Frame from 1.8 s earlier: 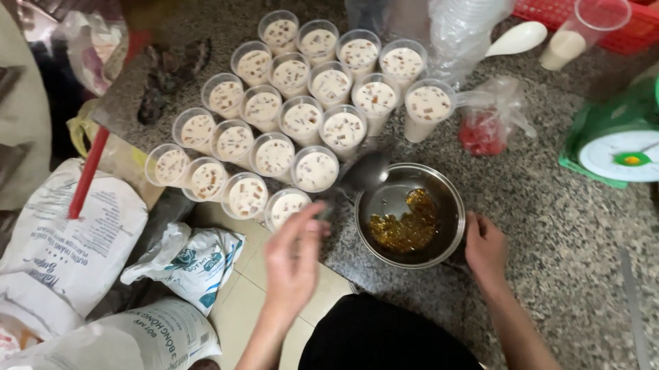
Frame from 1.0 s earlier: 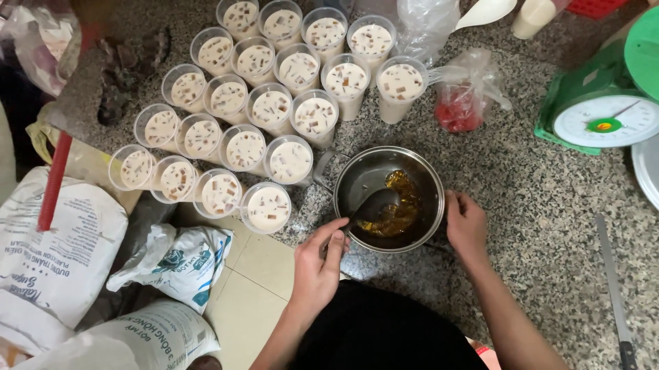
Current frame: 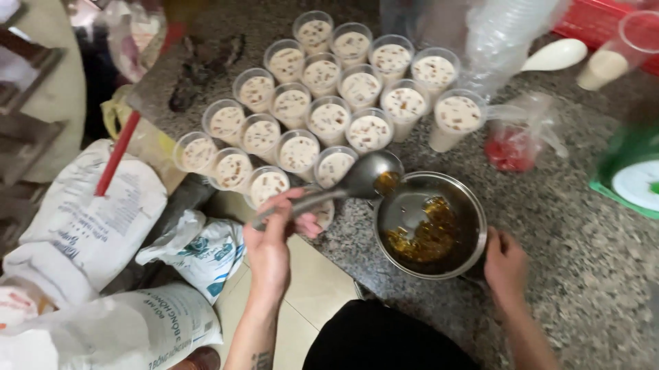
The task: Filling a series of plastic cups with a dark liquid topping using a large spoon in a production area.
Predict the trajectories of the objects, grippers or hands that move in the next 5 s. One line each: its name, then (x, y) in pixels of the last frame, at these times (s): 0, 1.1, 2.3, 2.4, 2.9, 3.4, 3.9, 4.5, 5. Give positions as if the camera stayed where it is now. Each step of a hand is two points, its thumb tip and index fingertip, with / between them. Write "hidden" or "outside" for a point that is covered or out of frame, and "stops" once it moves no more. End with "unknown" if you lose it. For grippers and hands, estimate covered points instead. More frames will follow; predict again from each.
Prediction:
large dark grey spoon: (344, 189) (256, 162) (229, 132) (285, 139) (405, 232) (399, 232) (395, 224) (234, 142) (176, 131)
left hand: (285, 203)/(301, 193) (225, 186)/(234, 172) (215, 175)/(218, 156) (253, 190)/(260, 171) (389, 256)/(397, 241) (373, 244)/(382, 234) (348, 226)/(365, 219) (175, 171)/(193, 157) (143, 143)/(157, 134)
right hand: (492, 227)/(485, 234) (492, 226)/(478, 242) (495, 228)/(487, 248) (494, 228)/(483, 239) (494, 230)/(481, 239) (493, 230)/(479, 240) (494, 230)/(481, 235) (494, 228)/(486, 243) (496, 225)/(492, 239)

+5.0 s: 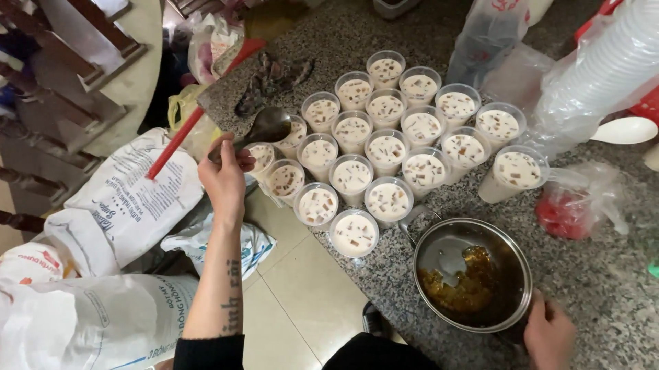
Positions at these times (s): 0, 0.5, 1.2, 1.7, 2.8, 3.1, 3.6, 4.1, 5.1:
large dark grey spoon: (253, 137) (253, 138) (226, 156) (235, 141) (441, 285) (435, 278) (427, 265) (330, 207) (264, 194)
left hand: (224, 142)/(236, 136) (226, 145)/(237, 137) (201, 167)/(209, 157) (227, 170)/(228, 155) (426, 283)/(437, 283) (414, 277)/(428, 274) (385, 252)/(399, 252) (274, 221)/(287, 214) (221, 219)/(230, 208)
right hand: (540, 289)/(532, 303) (539, 288)/(528, 304) (542, 289)/(533, 303) (541, 291)/(530, 317) (537, 293)/(523, 298) (538, 292)/(519, 304) (537, 293)/(518, 302) (539, 292)/(531, 320) (540, 292)/(532, 321)

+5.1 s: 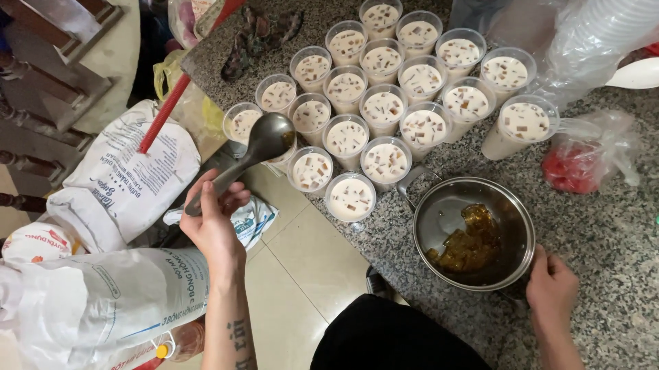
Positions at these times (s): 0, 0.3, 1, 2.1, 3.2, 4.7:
large dark grey spoon: (251, 157) (268, 169) (343, 171) (442, 244) (302, 190) (391, 166)
left hand: (207, 186)/(216, 173) (229, 187)/(239, 178) (302, 214)/(312, 201) (412, 242)/(426, 238) (259, 204)/(269, 197) (357, 208)/(369, 191)
right hand: (540, 246)/(531, 274) (541, 246)/(537, 278) (539, 246)/(529, 271) (536, 249)/(519, 265) (537, 247)/(529, 274) (539, 249)/(526, 276)

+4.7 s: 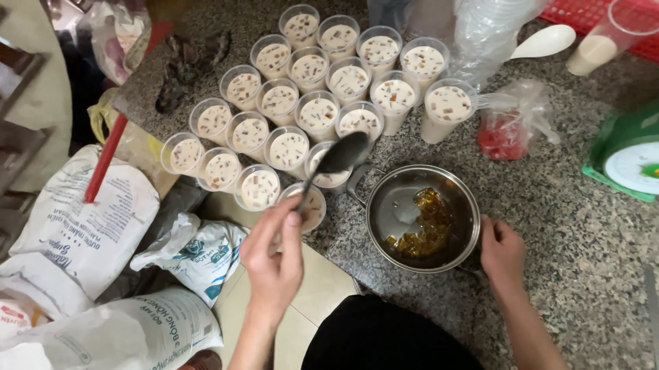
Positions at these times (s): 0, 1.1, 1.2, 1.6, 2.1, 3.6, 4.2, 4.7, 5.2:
large dark grey spoon: (321, 169) (394, 233) (391, 232) (361, 187) (317, 125) (410, 236) (402, 217) (384, 145) (358, 91)
left hand: (297, 216)/(306, 198) (359, 241)/(369, 233) (353, 235)/(364, 230) (304, 192)/(322, 184) (284, 140)/(295, 130) (396, 243)/(406, 235) (366, 216)/(379, 212) (331, 149)/(345, 141) (337, 103)/(343, 91)
right hand: (489, 216)/(482, 243) (484, 216)/(480, 217) stops

